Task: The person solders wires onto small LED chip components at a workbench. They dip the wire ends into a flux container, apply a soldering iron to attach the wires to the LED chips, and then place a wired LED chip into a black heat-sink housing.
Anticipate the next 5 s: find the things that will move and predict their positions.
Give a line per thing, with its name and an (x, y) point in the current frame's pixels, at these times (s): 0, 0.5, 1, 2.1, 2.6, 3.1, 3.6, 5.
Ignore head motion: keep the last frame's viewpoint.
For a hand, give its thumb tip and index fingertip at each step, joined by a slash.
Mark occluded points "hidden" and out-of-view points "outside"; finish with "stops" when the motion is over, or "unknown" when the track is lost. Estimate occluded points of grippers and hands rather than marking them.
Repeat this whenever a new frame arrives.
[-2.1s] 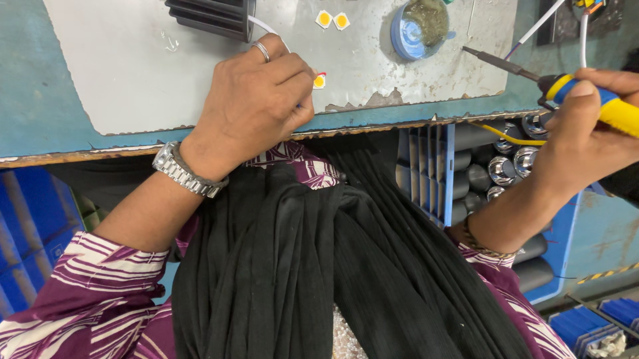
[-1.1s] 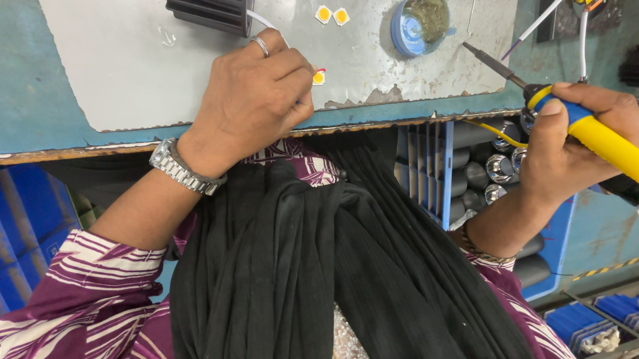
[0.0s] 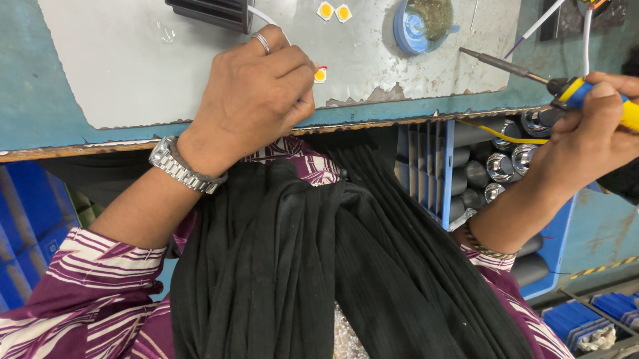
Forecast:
yellow and blue soldering iron: (576, 94) (577, 92) (574, 96) (577, 103) (563, 98) (597, 97) (593, 100) (549, 124)
white cable of the heat-sink housing: (266, 18) (267, 17) (266, 16) (264, 7) (269, 14) (272, 16) (276, 20) (280, 20)
left hand: (297, 82)/(295, 84) (298, 80)/(298, 82) (297, 78)/(297, 82) (305, 74)/(298, 74) (307, 81)/(297, 82) (310, 83)/(299, 85) stops
right hand: (608, 88)/(598, 84) (598, 89)/(595, 80) (594, 100)/(588, 92) (612, 102)/(581, 106) (590, 93)/(567, 102) (626, 96)/(613, 95) (609, 94)/(610, 96) (532, 112)/(569, 111)

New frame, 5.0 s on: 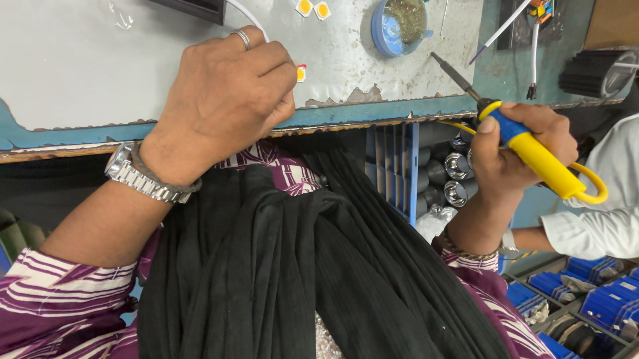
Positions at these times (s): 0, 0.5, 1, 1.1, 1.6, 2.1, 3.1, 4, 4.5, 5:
yellow and blue soldering iron: (505, 126) (509, 123) (510, 122) (510, 122) (536, 108) (537, 98) (534, 117) (529, 91) (511, 100) (537, 108)
right hand: (490, 115)/(521, 114) (495, 114)/(520, 111) (495, 113)/(520, 109) (496, 113)/(521, 109) (548, 99)/(556, 100) (558, 93)/(551, 97) (535, 113)/(549, 108) (557, 84)/(538, 92) (537, 91)/(516, 107) (561, 103)/(548, 107)

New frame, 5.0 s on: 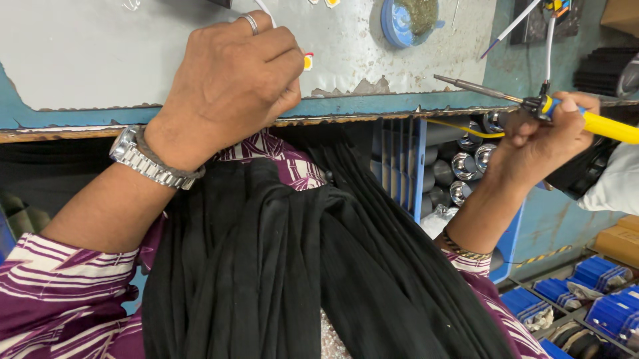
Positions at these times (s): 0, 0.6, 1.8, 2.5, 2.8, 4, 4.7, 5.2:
yellow and blue soldering iron: (549, 108) (551, 112) (541, 139) (552, 116) (545, 103) (510, 99) (445, 112) (436, 110)
white cable of the heat-sink housing: (265, 8) (275, 20) (275, 22) (275, 21) (274, 20) hidden outside hidden
right hand: (574, 103)/(561, 107) (571, 107)/(568, 110) (533, 136)/(561, 129) (568, 109)/(582, 107) (570, 92)/(561, 100) (543, 107)/(520, 90) (442, 115)/(454, 96) (431, 112)/(443, 92)

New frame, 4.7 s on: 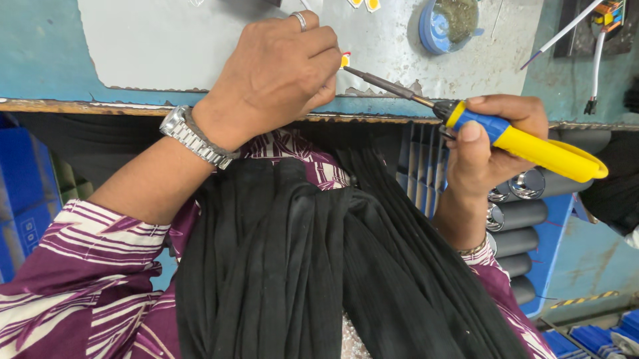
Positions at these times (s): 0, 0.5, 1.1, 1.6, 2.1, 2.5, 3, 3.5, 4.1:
yellow and blue soldering iron: (477, 122) (467, 119) (454, 131) (460, 123) (451, 126) (475, 125) (535, 125) (399, 49) (389, 44)
left hand: (321, 68)/(314, 71) (319, 69)/(313, 71) (320, 66)/(316, 70) (322, 67)/(318, 68) (322, 66)/(312, 72) (322, 69)/(311, 71) (319, 71)/(314, 72) (324, 74)/(319, 68) (317, 82)/(318, 78)
right hand: (473, 124)/(487, 106) (462, 120)/(477, 101) (437, 131)/(458, 110) (444, 123)/(462, 105) (431, 123)/(449, 106) (456, 124)/(476, 106) (524, 145)/(555, 106) (361, 73)/(377, 50) (350, 68)/(367, 41)

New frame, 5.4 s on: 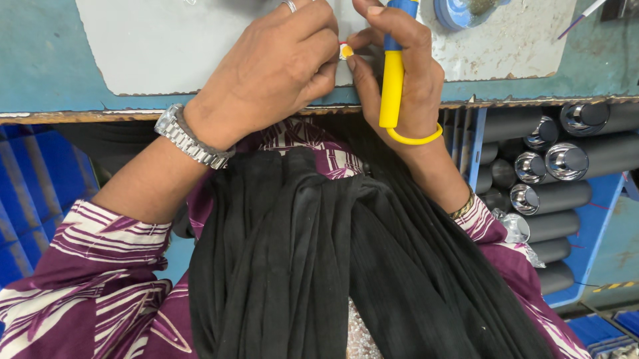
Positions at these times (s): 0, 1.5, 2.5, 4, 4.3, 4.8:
yellow and blue soldering iron: (397, 30) (550, 114) (600, 90) outside (637, 74) (633, 70)
left hand: (325, 66)/(316, 59) (333, 68)/(318, 67) (336, 71)/(319, 71) (342, 51)/(332, 48) (338, 46)/(330, 44) (332, 45)/(323, 46)
right hand: (354, 54)/(379, 24) (558, 141)/(573, 93) outside/(622, 88) outside outside outside

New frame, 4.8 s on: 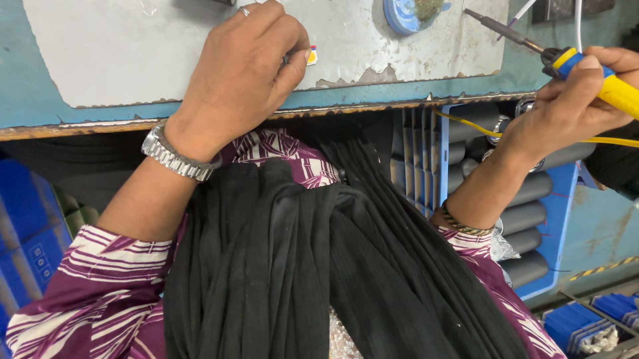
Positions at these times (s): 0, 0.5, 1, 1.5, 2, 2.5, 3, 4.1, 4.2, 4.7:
yellow and blue soldering iron: (571, 66) (568, 104) (557, 107) (554, 123) (469, 18) (482, 47) (460, 48) (448, 59) (448, 57) (519, 50)
round blue flux container: (413, 11) (413, 11) (413, 11) (413, 11) (420, 11) (379, 59) (357, 67) (349, 74) (349, 73) (437, 43)
yellow and white LED chip with red lead: (312, 57) (312, 59) (313, 59) (309, 63) (321, 58) (323, 64) hidden hidden hidden (323, 62)
left hand: (297, 54)/(289, 56) (297, 59)/(289, 58) (298, 60)/(289, 58) (297, 64)/(295, 59) (307, 57)/(295, 54) (314, 61)/(308, 58) (315, 64)/(306, 60) (315, 65)/(302, 60) (315, 65)/(302, 61) (309, 63)/(300, 61)
right hand: (597, 60)/(596, 63) (596, 103)/(604, 102) (580, 108)/(592, 108) (535, 136)/(582, 112) (394, 45)/outside (371, 85)/(466, 51) (353, 89)/(432, 60) (346, 95)/(413, 73) (347, 95)/(413, 72) (416, 71)/(502, 49)

